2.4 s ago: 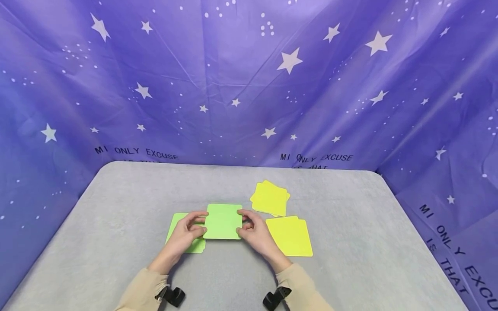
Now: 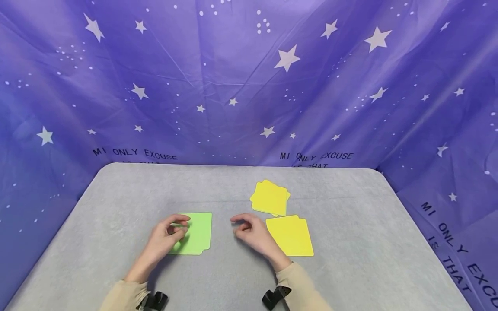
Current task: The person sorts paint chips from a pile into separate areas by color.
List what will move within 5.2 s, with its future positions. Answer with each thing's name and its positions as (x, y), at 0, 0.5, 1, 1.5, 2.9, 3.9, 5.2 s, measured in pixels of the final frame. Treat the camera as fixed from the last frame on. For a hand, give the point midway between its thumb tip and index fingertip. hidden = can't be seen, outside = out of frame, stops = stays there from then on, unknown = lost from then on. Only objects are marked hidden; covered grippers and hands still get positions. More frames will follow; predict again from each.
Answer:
yellow paint chip: (270, 200) (270, 200) (270, 200) (269, 199) (272, 198) (274, 208) (291, 234)
left hand: (190, 226) (201, 222) (217, 214) (240, 209) (259, 205) (263, 214) (278, 237)
right hand: (236, 228) (259, 218) (281, 209) (288, 205) (290, 204) (292, 214) (311, 233)

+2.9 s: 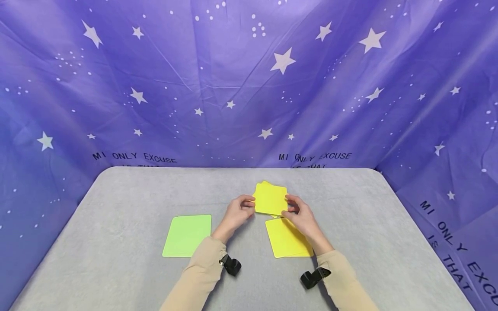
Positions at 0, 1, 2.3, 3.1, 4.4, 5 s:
yellow paint chip: (271, 200) (273, 209) (290, 236) (288, 242) stops
left hand: (258, 206) (262, 215) (277, 238) (269, 231) (258, 203) (260, 202)
right hand: (288, 205) (291, 215) (310, 233) (308, 230) (289, 206) (289, 203)

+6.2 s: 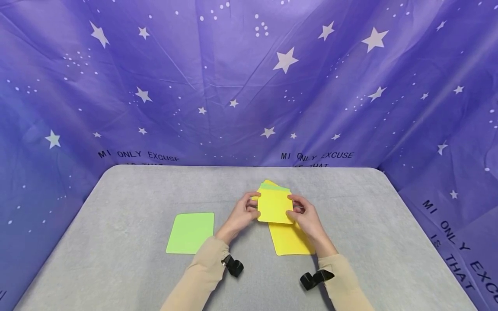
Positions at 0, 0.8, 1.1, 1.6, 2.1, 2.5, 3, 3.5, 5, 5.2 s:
yellow paint chip: (275, 206) (287, 223) (290, 230) (291, 236) stops
green paint chip: (272, 187) (272, 187) (272, 187) (272, 187) (272, 187) (272, 187) (275, 198) (274, 198) (272, 208) (269, 208)
left hand: (263, 206) (276, 223) (278, 230) (276, 236) (274, 235) (262, 217) (260, 202) (264, 200) (260, 207) (258, 208)
right hand: (291, 204) (306, 220) (307, 228) (306, 235) (312, 233) (307, 222) (296, 204) (292, 201) (289, 206) (287, 208)

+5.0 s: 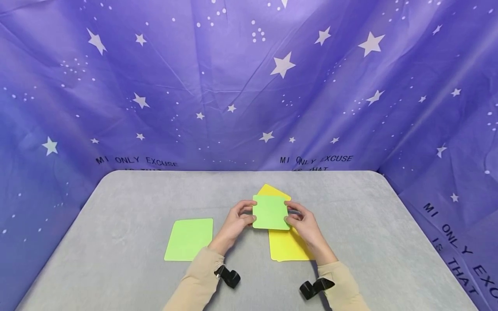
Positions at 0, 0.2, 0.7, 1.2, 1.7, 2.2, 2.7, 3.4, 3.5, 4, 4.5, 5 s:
green paint chip: (271, 213) (268, 213) (257, 217) (239, 223) (218, 226) (205, 232) (194, 238) (188, 241) stops
left hand: (259, 212) (257, 213) (245, 216) (229, 222) (208, 225) (193, 231) (181, 238) (172, 237) (175, 236) (191, 231) (209, 227) (233, 216)
right hand: (289, 211) (286, 212) (275, 214) (259, 219) (239, 223) (224, 229) (214, 235) (223, 235) (226, 233) (244, 224) (271, 213) (292, 205)

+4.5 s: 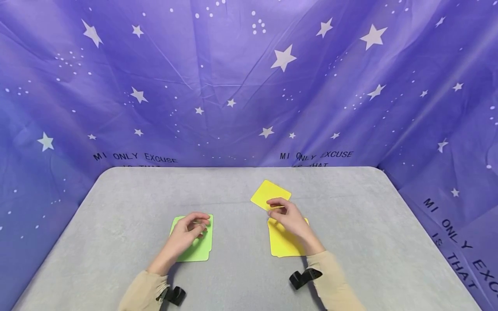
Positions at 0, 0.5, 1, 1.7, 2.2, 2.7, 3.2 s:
yellow paint chip: (271, 195) (271, 195) (269, 198) (270, 199) (270, 199) (275, 203) (282, 217)
left hand: (209, 224) (233, 213) (247, 197) (260, 192) (261, 197) (266, 203) (272, 217)
right hand: (271, 209) (292, 202) (289, 203) (290, 202) (288, 202) (291, 205) (297, 216)

